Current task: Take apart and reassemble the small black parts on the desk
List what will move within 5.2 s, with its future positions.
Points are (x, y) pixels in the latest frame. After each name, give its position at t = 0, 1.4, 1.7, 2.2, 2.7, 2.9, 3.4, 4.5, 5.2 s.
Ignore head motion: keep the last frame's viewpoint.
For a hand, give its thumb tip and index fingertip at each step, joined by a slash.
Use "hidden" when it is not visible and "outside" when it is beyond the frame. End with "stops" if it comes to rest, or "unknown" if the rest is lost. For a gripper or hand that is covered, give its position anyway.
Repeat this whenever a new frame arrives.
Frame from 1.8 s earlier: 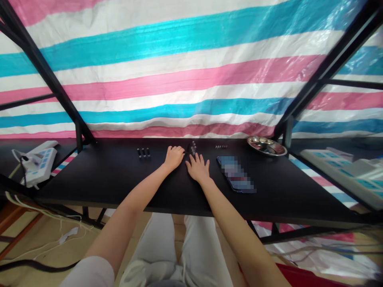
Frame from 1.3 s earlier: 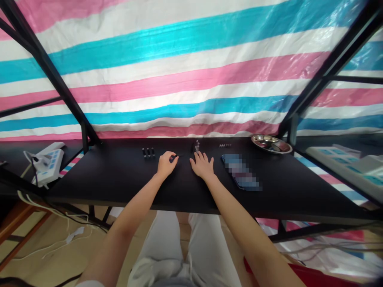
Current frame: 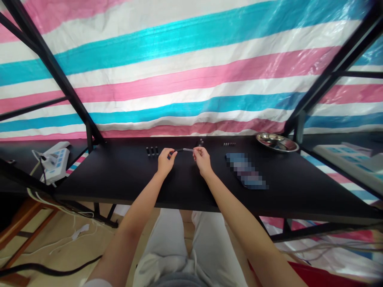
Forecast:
small black sleeve part: (174, 152) (178, 157) (178, 158) (181, 154) (165, 150) (163, 150) (162, 150) hidden (161, 149)
left hand: (176, 152)/(175, 152) (181, 157)/(181, 156) (182, 158)/(182, 157) (185, 155)/(185, 154) (164, 147)/(165, 147) (162, 147)/(163, 147) (160, 147)/(161, 147) (173, 144)/(176, 138) (194, 149)/(197, 142)
right hand: (194, 149)/(195, 150) (191, 152)/(191, 153) (190, 152)/(190, 154) (191, 154)/(188, 155) (190, 157)/(187, 156) (190, 157)/(186, 156) (190, 157)/(187, 156) (198, 156)/(195, 154) (196, 154)/(200, 149)

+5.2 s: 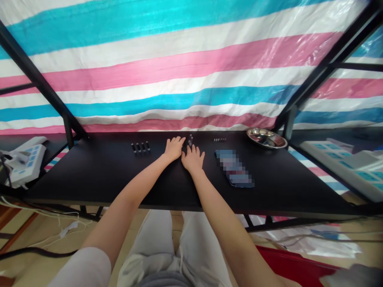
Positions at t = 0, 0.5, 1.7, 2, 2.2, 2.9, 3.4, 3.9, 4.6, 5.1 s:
small black sleeve part: (185, 144) (171, 153) (159, 152) (159, 153) (158, 152) (161, 146) (161, 146) (166, 151) (169, 157) (177, 151)
small gray metal insert: (190, 143) (190, 143) (172, 148) (171, 148) (170, 148) (170, 149) (170, 150) (171, 152) (175, 157) (180, 153)
left hand: (181, 147)/(185, 138) (174, 153)/(173, 152) (165, 151)/(162, 151) (162, 150)/(160, 150) (161, 149)/(159, 150) (160, 149)/(159, 142) (159, 149)/(159, 143) (164, 149)/(164, 149) (170, 154)/(167, 162) (177, 155)/(172, 156)
right hand: (183, 152)/(188, 146) (183, 151)/(188, 145) (175, 154)/(176, 156) (174, 154)/(176, 154) (174, 154)/(175, 152) (175, 153)/(174, 152) (175, 153)/(175, 152) (174, 153)/(174, 150) (178, 148)/(178, 150) (179, 148)/(179, 150)

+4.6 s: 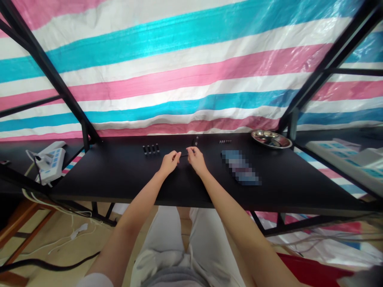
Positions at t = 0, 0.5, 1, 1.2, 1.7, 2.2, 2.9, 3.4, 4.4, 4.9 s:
small black sleeve part: (180, 156) (187, 151) (173, 145) (164, 149) stops
small black sleeve part: hidden hidden hidden hidden hidden hidden (193, 141) (194, 143) (174, 155) (174, 154)
left hand: (181, 153)/(178, 161) (187, 154)/(182, 155) (170, 144)/(171, 142) (161, 147)/(164, 146) (161, 146)/(162, 145) (161, 146)/(162, 145) (186, 144)/(194, 133) (192, 146)/(195, 138) (178, 154)/(177, 153) (177, 153)/(176, 153)
right hand: (187, 148)/(187, 150) (188, 148)/(188, 150) (185, 153)/(181, 153) (184, 154)/(180, 153) (183, 155)/(181, 154) (184, 155)/(181, 154) (191, 149)/(191, 150) (198, 146)/(198, 147) (189, 148)/(193, 143) (194, 146)/(194, 142)

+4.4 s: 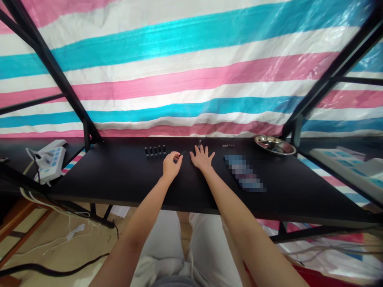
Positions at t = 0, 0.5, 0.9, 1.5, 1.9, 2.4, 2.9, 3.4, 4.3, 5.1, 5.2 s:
small black sleeve part: (177, 158) (177, 157) (177, 158) (176, 156) (178, 155) (181, 157) (183, 155) (185, 152) (171, 149) stops
small gray metal insert: (200, 145) (200, 143) (192, 149) (188, 152) (187, 153) (186, 156) hidden hidden hidden hidden hidden
left hand: (181, 157)/(180, 156) (181, 156)/(179, 156) (180, 156)/(179, 155) (179, 155)/(178, 154) (181, 156)/(178, 155) (183, 159)/(181, 157) (183, 157)/(180, 153) (182, 154)/(184, 155) (171, 142)/(172, 140) stops
right hand: (191, 151)/(196, 146) (197, 149)/(197, 146) (199, 145)/(196, 147) (193, 148)/(191, 150) (190, 150)/(188, 152) (187, 152)/(185, 155) (188, 152)/(186, 155) (190, 151)/(189, 153) stops

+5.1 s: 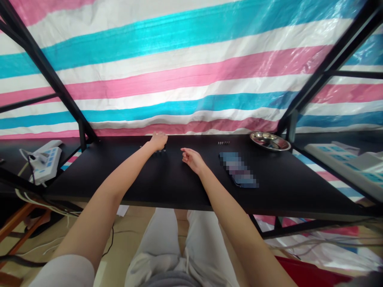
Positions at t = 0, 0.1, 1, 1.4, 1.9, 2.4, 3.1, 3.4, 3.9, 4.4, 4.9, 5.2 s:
small black sleeve part: (165, 148) (165, 148) (161, 154) (161, 154) (161, 154) (161, 154) (164, 153) (177, 154) (176, 155) (177, 155) (175, 156) (171, 155)
left hand: (164, 142)/(166, 141) (164, 143)/(165, 142) (181, 156)/(184, 156) (180, 163)/(182, 159) (180, 163)/(182, 159) (175, 160)/(176, 156) (162, 156)/(161, 155) (176, 157)/(176, 155) (177, 156)/(177, 155) (175, 154)/(176, 155) (173, 152)/(173, 162) (169, 150)/(171, 160)
right hand: (184, 149)/(183, 150) (184, 149)/(183, 150) (186, 153)/(185, 150) (185, 157)/(184, 152) unknown

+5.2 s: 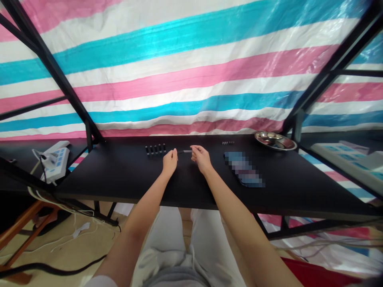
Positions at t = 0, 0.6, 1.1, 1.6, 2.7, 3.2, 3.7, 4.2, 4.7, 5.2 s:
small black sleeve part: (165, 147) (165, 147) (165, 147) (165, 147) (165, 147) (165, 147) (165, 147) (167, 145) (184, 154) (185, 153)
small black sleeve part: (177, 154) (176, 154) (179, 158) (185, 152) (193, 141) stops
small gray metal insert: (187, 151) (180, 150) (181, 151) (190, 147) (198, 141) (198, 140) (196, 142) stops
left hand: (175, 149)/(176, 159) (181, 153)/(180, 153) (180, 152)/(182, 154) (177, 154)/(178, 151) (182, 160)/(185, 159) (181, 159)/(184, 158) (172, 154)/(165, 142) (169, 147)/(169, 146) (185, 155)/(185, 153) (182, 152)/(182, 158)
right hand: (192, 146)/(192, 147) (185, 154)/(184, 156) (182, 157)/(182, 159) (184, 153)/(186, 154) (196, 143)/(194, 142) (195, 145)/(198, 138) (191, 153)/(188, 152) (189, 155)/(186, 155) (189, 149)/(189, 148) (188, 150)/(189, 148)

